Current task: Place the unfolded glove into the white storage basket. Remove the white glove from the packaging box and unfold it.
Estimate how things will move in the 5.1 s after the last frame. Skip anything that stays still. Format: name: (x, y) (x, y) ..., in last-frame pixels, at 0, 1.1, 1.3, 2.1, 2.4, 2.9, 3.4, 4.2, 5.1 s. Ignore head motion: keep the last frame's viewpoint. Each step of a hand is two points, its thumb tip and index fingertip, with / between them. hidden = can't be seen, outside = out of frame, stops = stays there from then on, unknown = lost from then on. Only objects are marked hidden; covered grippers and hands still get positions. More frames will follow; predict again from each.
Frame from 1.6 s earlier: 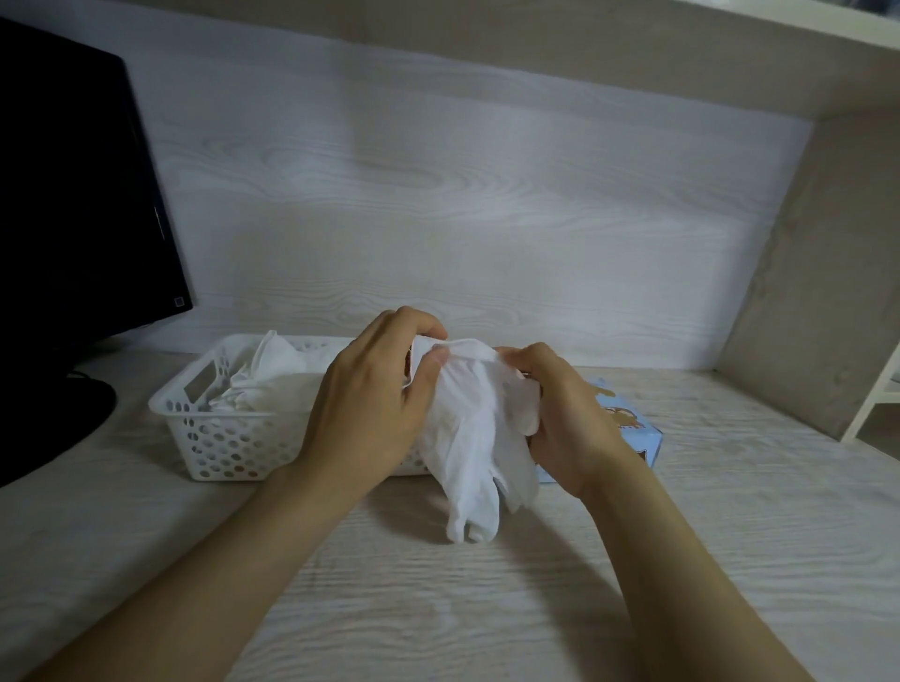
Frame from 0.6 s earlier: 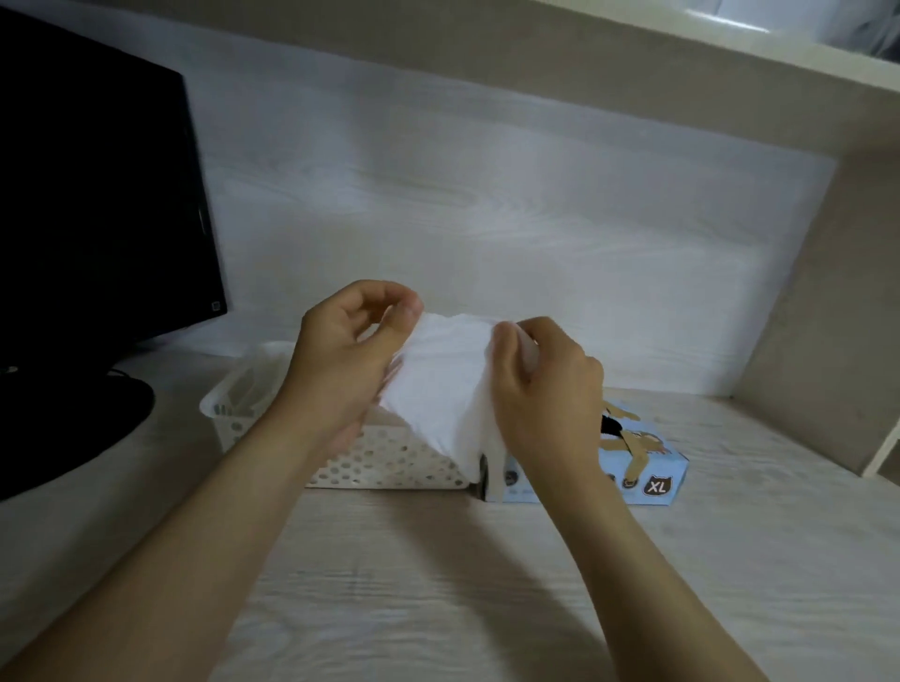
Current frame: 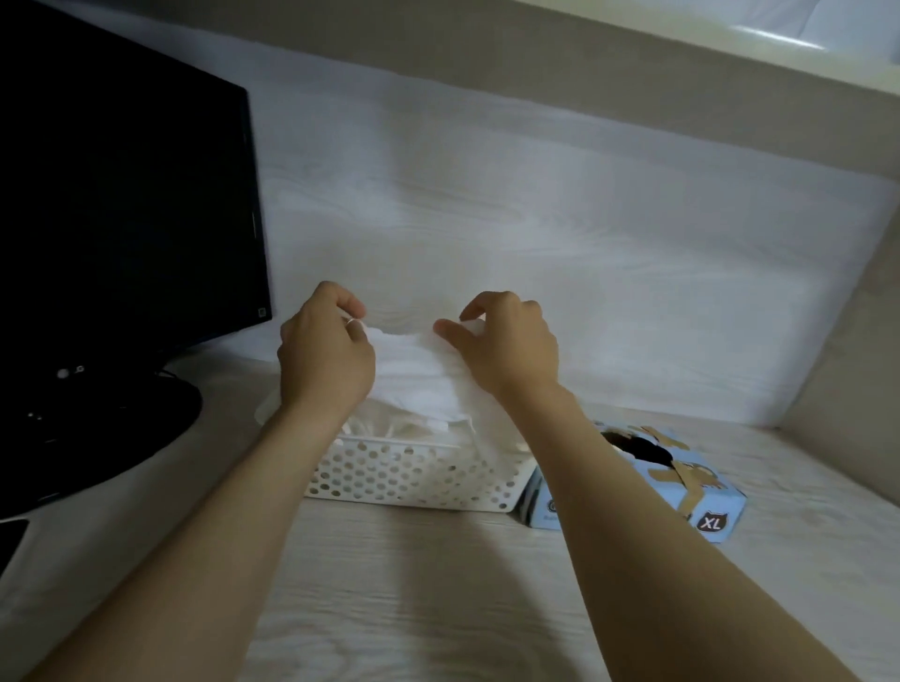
white disposable glove: (429, 382) (461, 412) (405, 401) stops
white disposable glove: hidden hidden hidden (593, 428) (619, 407) (587, 442) (599, 413) (682, 404) (581, 436)
white disposable glove: hidden hidden hidden hidden hidden hidden (555, 446) (596, 402) hidden
left hand: (340, 323)/(354, 313) (417, 363)/(430, 361) (505, 408)/(507, 409) (575, 466)/(538, 461) (579, 467)/(547, 462) (579, 414)/(552, 409) (524, 417)/(538, 394) (608, 440)/(584, 458) (591, 373)/(567, 375)
right hand: (439, 316)/(467, 316) (462, 400)/(460, 371) (586, 382)/(572, 400) (602, 405)/(588, 408) (669, 370)/(659, 386) (597, 384)/(581, 400) (648, 375)/(636, 432) (740, 395)/(714, 390) (609, 376)/(598, 408)

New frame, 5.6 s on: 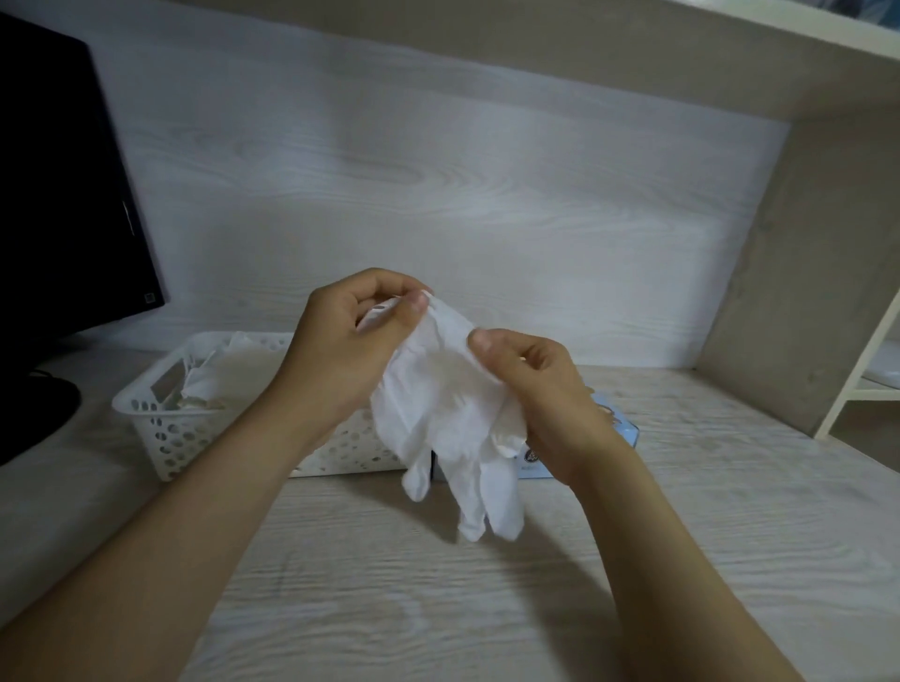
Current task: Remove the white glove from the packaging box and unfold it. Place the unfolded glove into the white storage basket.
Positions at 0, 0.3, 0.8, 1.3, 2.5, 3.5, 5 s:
white disposable glove: (450, 408) (442, 420) (442, 428) (444, 404) (332, 326) (278, 368) (247, 370)
white disposable glove: hidden hidden hidden hidden (493, 420) (493, 420) (454, 401)
left hand: (421, 299)/(428, 300) (427, 317)/(426, 309) (417, 296)/(427, 323) (398, 294)/(410, 304) (296, 259)/(302, 276) (218, 362)/(244, 353) (437, 338)/(426, 286)
right hand: (473, 336)/(457, 364) (479, 334)/(467, 371) (462, 357)/(460, 353) (455, 360)/(459, 366) (389, 308)/(407, 337) (352, 380)/(337, 360) (460, 335)/(437, 352)

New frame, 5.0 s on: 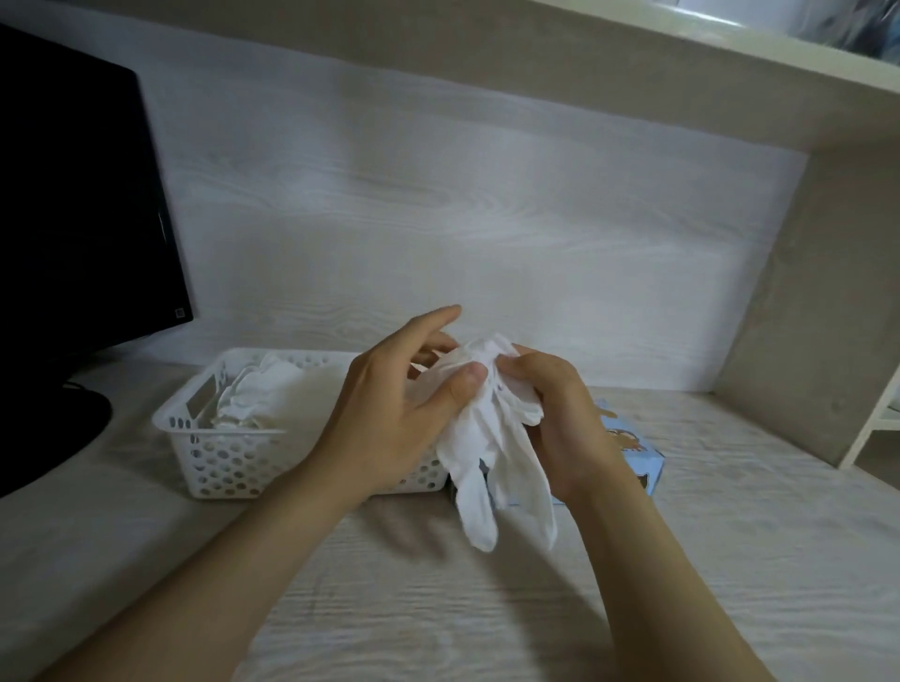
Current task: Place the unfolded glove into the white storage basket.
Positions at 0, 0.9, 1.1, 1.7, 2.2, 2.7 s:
white disposable glove: (489, 429) (410, 396) (385, 376) (361, 372) (347, 385) (350, 394)
left hand: (474, 366)/(460, 313) (344, 288)/(311, 353) (319, 287)/(285, 349) (265, 323)/(290, 323) (326, 386)/(334, 406) (316, 362)/(346, 358)
right hand: (494, 362)/(467, 376) (475, 346)/(497, 390) (453, 307)/(466, 346) (397, 304)/(430, 325) (355, 392)/(366, 356) (364, 415)/(363, 386)

